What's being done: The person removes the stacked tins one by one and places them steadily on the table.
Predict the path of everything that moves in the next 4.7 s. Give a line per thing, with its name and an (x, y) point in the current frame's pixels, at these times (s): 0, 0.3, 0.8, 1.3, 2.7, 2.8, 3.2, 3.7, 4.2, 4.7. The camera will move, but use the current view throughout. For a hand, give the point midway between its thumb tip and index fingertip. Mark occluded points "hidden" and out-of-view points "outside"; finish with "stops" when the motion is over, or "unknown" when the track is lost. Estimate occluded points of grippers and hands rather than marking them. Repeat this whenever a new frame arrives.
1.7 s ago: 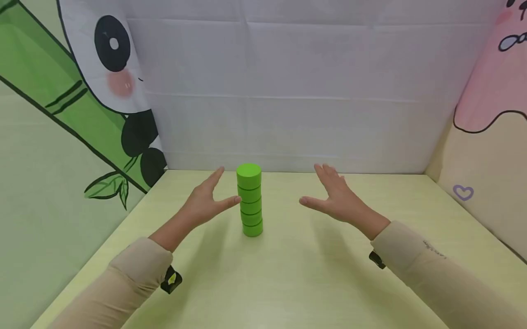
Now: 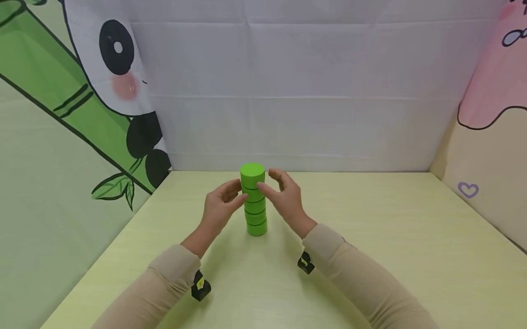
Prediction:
round green tin: (253, 175) (253, 175) (253, 175) (253, 175) (254, 175) (255, 174) (262, 174) (274, 175) (281, 180) (284, 188)
right hand: (256, 176) (253, 174) (249, 172) (248, 171) (247, 171) (249, 170) (256, 170) (268, 171) (275, 177) (278, 185)

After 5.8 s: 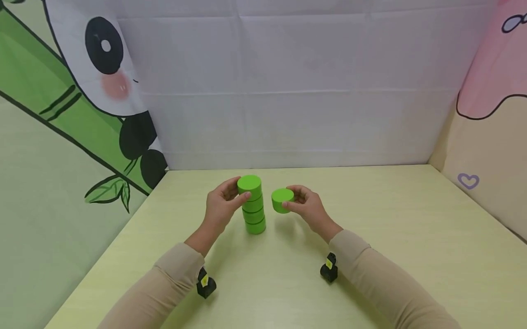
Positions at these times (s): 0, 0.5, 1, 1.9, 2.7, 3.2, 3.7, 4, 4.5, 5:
round green tin: (282, 200) (282, 206) (282, 211) (284, 217) (283, 220) stops
right hand: (277, 197) (276, 203) (275, 207) (275, 213) (275, 216) (276, 217) (276, 218) (276, 219) (277, 218) (275, 202)

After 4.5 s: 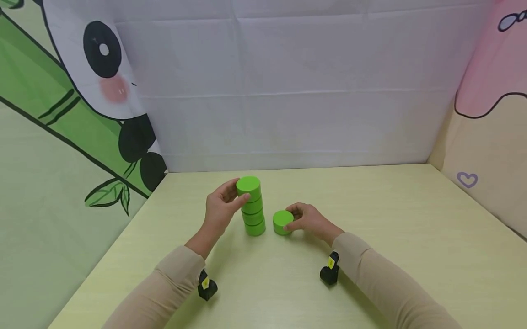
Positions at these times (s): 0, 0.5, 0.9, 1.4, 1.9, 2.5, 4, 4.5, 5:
left hand: (238, 187) (238, 187) (235, 190) (237, 194) (237, 196) stops
right hand: (277, 219) (274, 203) (269, 192) (259, 184) (251, 185) (244, 185) stops

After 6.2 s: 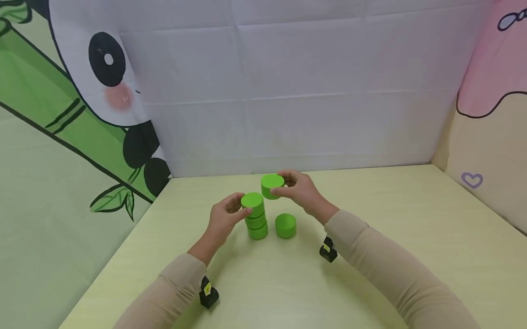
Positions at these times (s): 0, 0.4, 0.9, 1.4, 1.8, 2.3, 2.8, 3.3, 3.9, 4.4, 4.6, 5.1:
round green tin: (273, 186) (278, 187) (288, 191) (294, 196) (298, 200) (302, 204) (305, 207) (306, 210) (310, 215) (310, 220) stops
right hand: (266, 184) (272, 184) (281, 189) (286, 194) (291, 197) (295, 202) (298, 204) (300, 207) (302, 211) (303, 216) stops

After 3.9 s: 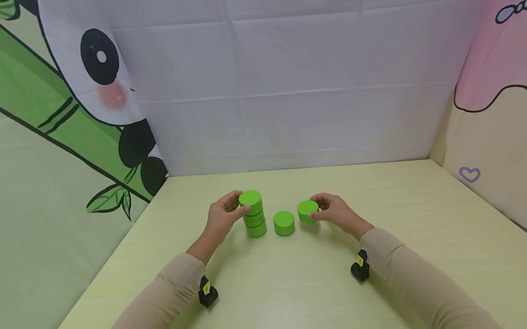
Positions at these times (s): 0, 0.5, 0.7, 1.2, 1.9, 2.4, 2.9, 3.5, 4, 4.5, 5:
round green tin: (308, 212) (308, 217) (308, 218) (309, 218) (311, 219) (311, 220) (311, 222) (313, 224) (314, 230) stops
right hand: (301, 209) (302, 214) (302, 215) (303, 215) (304, 218) (304, 219) (304, 220) (305, 221) (304, 212) (294, 185) (268, 186)

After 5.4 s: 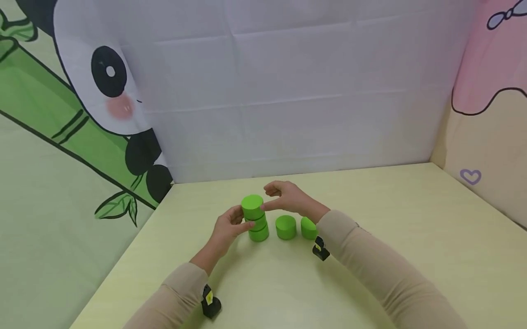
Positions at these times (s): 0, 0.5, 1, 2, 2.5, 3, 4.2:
round green tin: (253, 207) (252, 208) (252, 208) (252, 208) (254, 204) (271, 199) (297, 200)
right hand: (254, 197) (247, 203) (245, 203) (246, 204) (249, 200) (264, 196) (291, 198)

